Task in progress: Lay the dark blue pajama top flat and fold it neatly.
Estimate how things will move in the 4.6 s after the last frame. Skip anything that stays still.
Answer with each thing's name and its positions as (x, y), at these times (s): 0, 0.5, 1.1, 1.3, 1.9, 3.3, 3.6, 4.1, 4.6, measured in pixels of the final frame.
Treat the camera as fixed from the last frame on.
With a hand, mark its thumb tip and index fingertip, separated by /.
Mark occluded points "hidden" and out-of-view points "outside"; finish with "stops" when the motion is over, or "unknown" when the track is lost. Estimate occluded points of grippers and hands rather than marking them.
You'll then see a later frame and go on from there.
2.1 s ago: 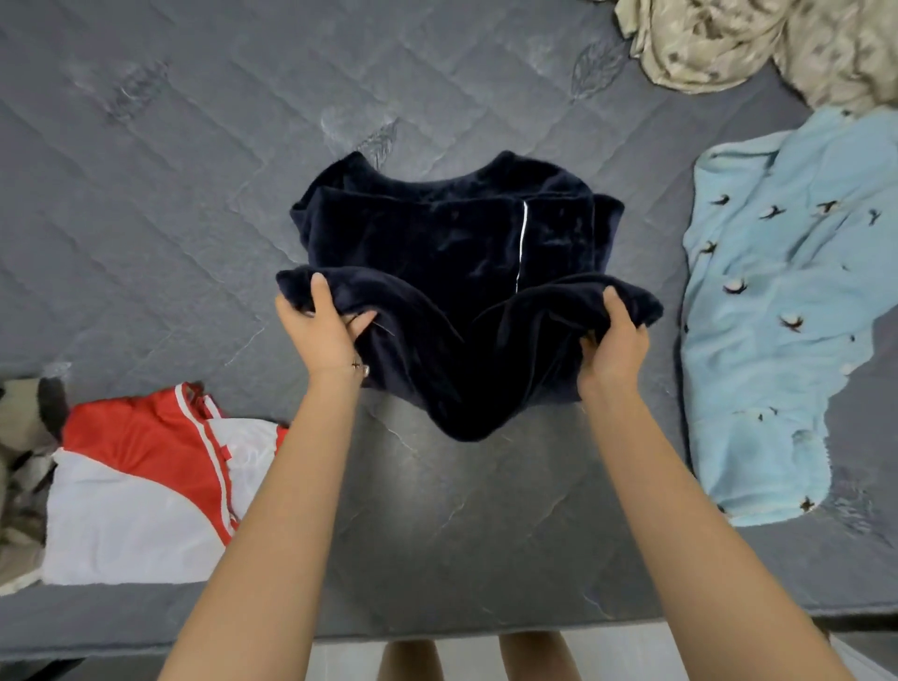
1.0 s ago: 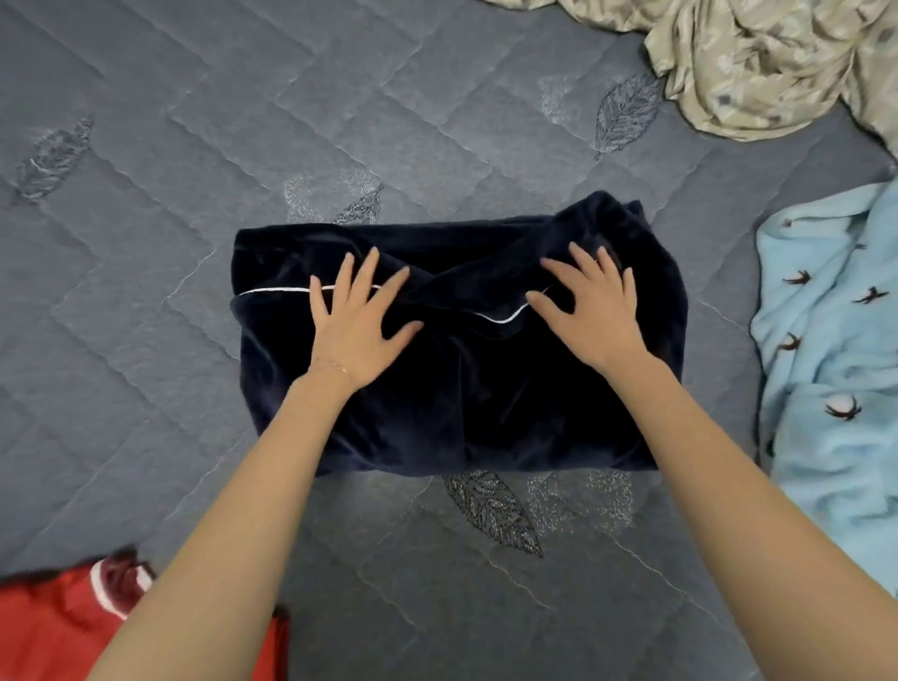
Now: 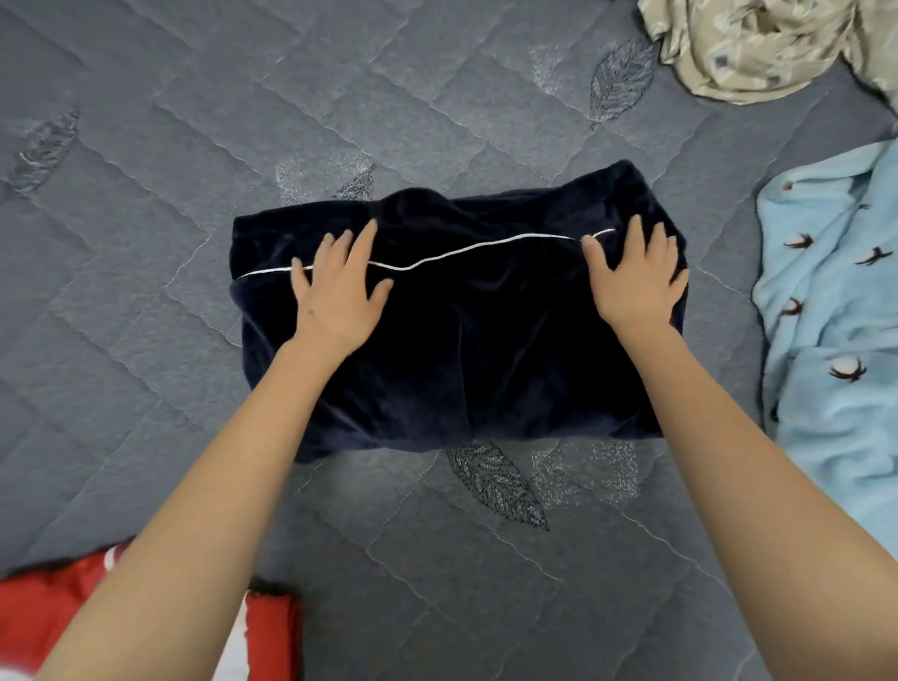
dark blue pajama top: (460, 320) (457, 320) (455, 386) (451, 383) (449, 380) (364, 357) (363, 357) (371, 346) (360, 355)
left hand: (384, 281)/(366, 223) (247, 364)/(246, 344) (353, 435)/(299, 408) (567, 551)/(535, 471) (668, 581)/(576, 454) (215, 390)/(184, 343) (293, 440)/(269, 376) (263, 389)/(246, 351) (238, 414)/(185, 403)
right hand: (586, 240)/(640, 220) (675, 307)/(673, 341) (674, 390)/(697, 380) (639, 348)/(683, 319) (602, 346)/(595, 336) (314, 339)/(336, 276) (313, 309)/(326, 257) (301, 305)/(318, 256) (295, 302)/(330, 227)

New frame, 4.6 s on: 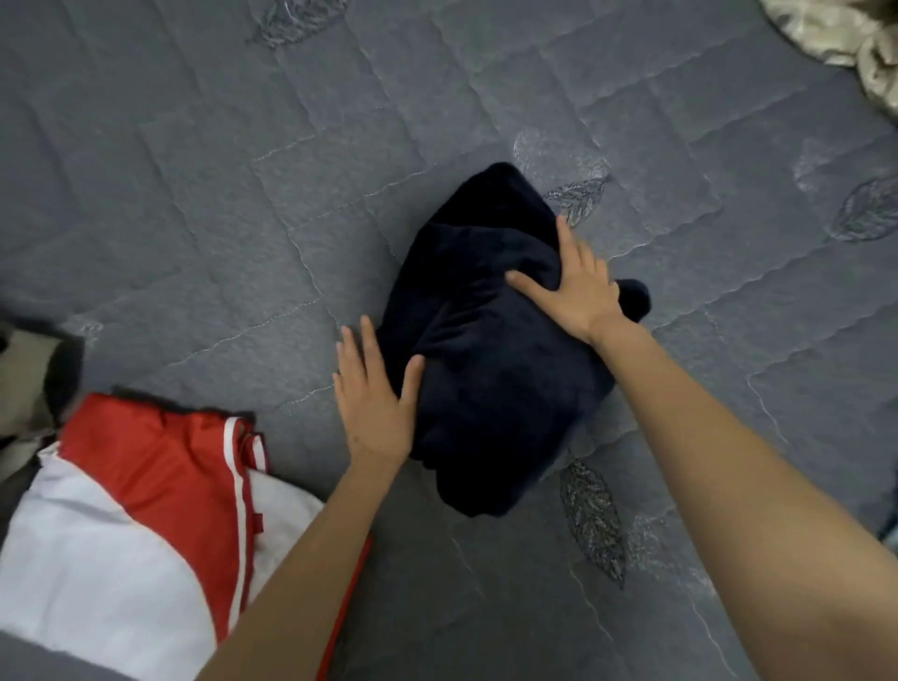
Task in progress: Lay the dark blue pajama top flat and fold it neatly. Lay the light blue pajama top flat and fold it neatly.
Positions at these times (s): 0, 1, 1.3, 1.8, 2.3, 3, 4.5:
dark blue pajama top: (491, 340) (323, 467) (211, 496) (253, 509) (176, 482) stops
left hand: (418, 357)/(364, 320) (101, 579)/(92, 486) outside (35, 511)/outside (248, 612)/(234, 496) outside outside
right hand: (508, 277)/(560, 220) (362, 652)/(375, 566) (159, 665)/(232, 567) (197, 603)/(325, 545) (299, 640)/(397, 544) outside outside

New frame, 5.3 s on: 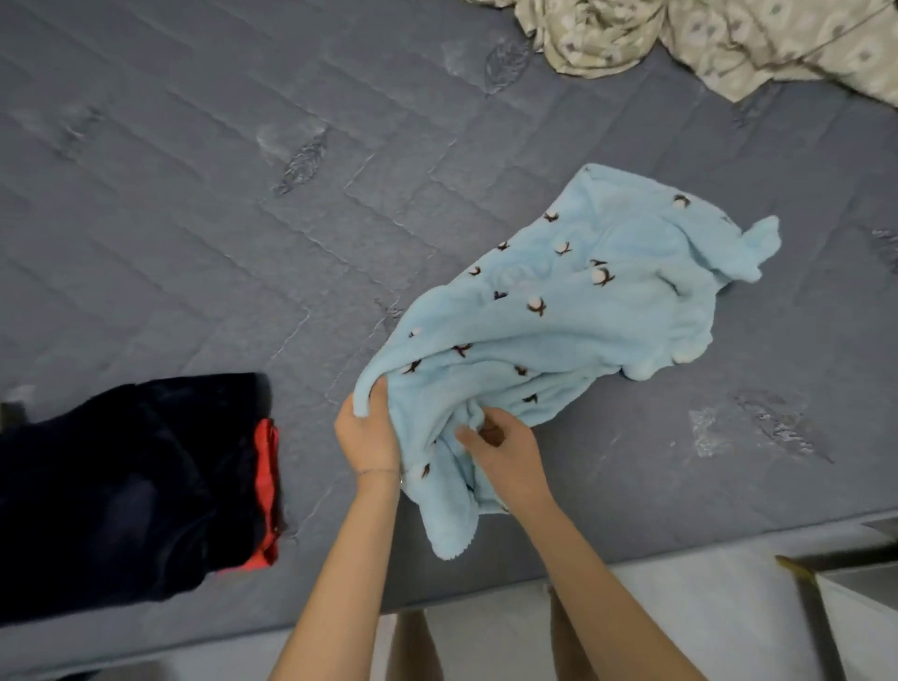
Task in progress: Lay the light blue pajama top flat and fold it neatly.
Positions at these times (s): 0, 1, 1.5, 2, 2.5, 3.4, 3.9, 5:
light blue patterned pajama top: (547, 323) (491, 345) (486, 342) (481, 339) (437, 326) (151, 273) outside hidden
left hand: (376, 377)/(388, 404) (347, 452)/(320, 428) (319, 445)/(311, 459) (312, 465)/(298, 467) (209, 435)/(202, 374) unknown
right hand: (458, 429)/(465, 438) (413, 435)/(414, 435) (372, 436)/(373, 382) (314, 461)/(329, 443) (183, 320)/(225, 340) unknown

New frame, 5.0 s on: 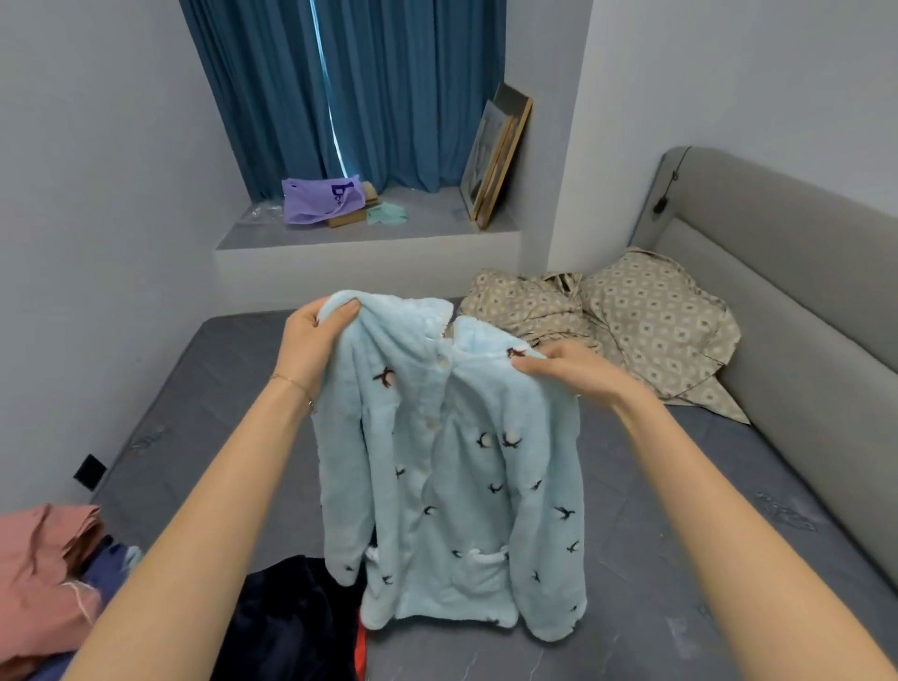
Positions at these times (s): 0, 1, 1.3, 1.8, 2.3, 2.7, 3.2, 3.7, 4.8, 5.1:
light blue patterned pajama top: (449, 463) (497, 485) (531, 481) (506, 552) (504, 528) (507, 527) (502, 549) (530, 535) (581, 508) (587, 507)
left hand: (357, 302)/(361, 303) (426, 330)/(403, 366) (429, 276)/(421, 316) (465, 426)/(458, 442) (476, 446)/(469, 430) (512, 505)/(504, 480) (551, 563)/(562, 546) (603, 540)/(621, 540) (658, 503)/(653, 513) (658, 498)/(655, 510)
right hand: (510, 360)/(557, 366) (554, 337)/(562, 358) (643, 264)/(652, 307) (545, 428)/(564, 439) (535, 445)/(545, 429) (532, 506)/(548, 483) (588, 575)/(608, 570) (608, 591)/(618, 591) (664, 564)/(659, 562) (667, 573)/(663, 576)

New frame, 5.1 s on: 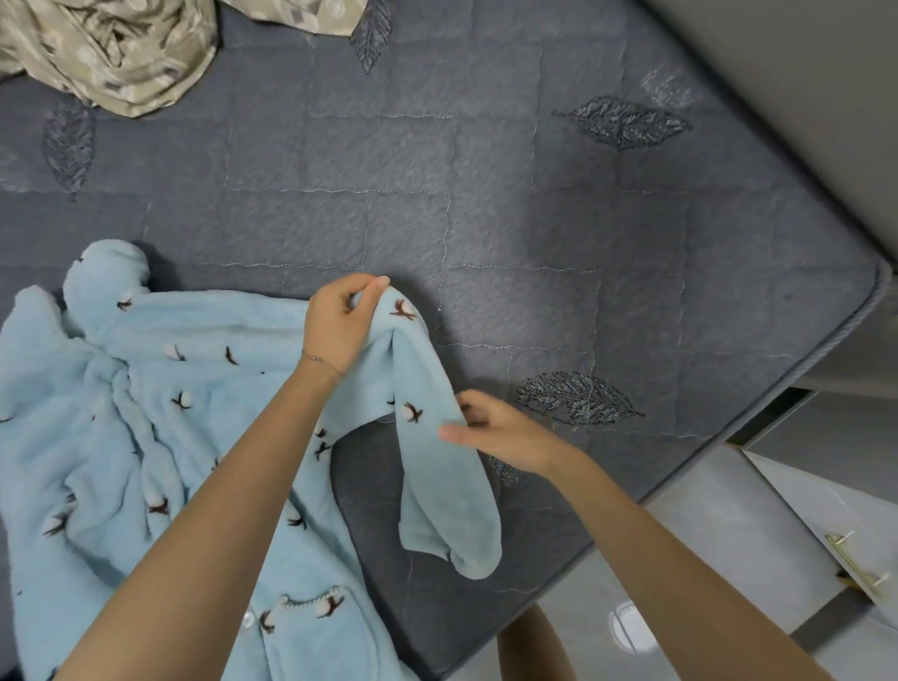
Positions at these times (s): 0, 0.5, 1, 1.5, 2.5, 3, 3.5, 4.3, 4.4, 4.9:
light blue patterned pajama top: (175, 484) (189, 459) (211, 428) (229, 418) (176, 493) (112, 558) (128, 537) (176, 524) (176, 522) (13, 645)
left hand: (382, 280)/(384, 309) (414, 282)/(419, 297) (420, 256)/(423, 263) (436, 242)/(437, 247) (452, 299)/(459, 284) (91, 442)/(87, 437) (47, 469)/(36, 466) (8, 645)/outside (9, 662)/(23, 646) outside
right hand: (437, 426)/(437, 421) (571, 291)/(583, 295) (633, 265)/(656, 261) (688, 256)/(709, 252) (498, 311)/(513, 292) (131, 475)/(125, 439) (171, 446)/(191, 382) (49, 629)/(29, 567) (40, 642)/(24, 584) outside

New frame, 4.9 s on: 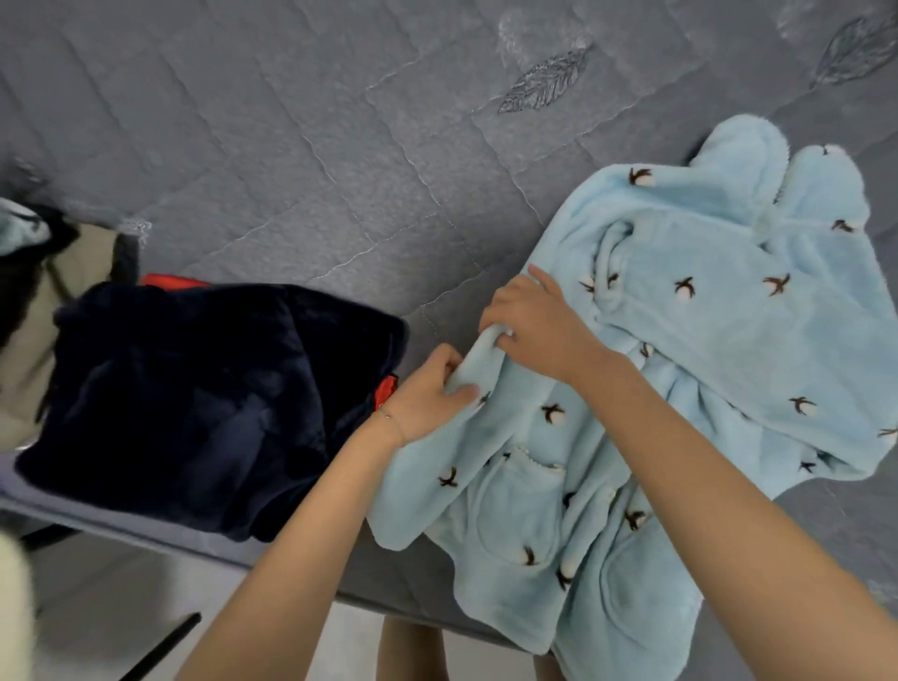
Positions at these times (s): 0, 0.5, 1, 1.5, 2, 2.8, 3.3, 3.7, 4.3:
light blue patterned pajama top: (659, 386) (639, 399) (618, 393) (572, 374) (605, 343) (690, 374) (724, 370) (692, 370) (676, 374)
left hand: (476, 387)/(464, 380) (421, 428)/(424, 413) (264, 315)/(250, 334) (119, 212)/(162, 204) (356, 141)/(390, 151) (590, 224)/(602, 183) (649, 204)/(628, 210) (704, 206)/(681, 200) (677, 294)/(687, 248)
right hand: (502, 327)/(480, 324) (522, 280)/(504, 269) (515, 243)/(502, 231) (431, 203)/(432, 190) (405, 147)/(374, 182) (710, 254)/(695, 250) outside outside (762, 342)/(804, 313)

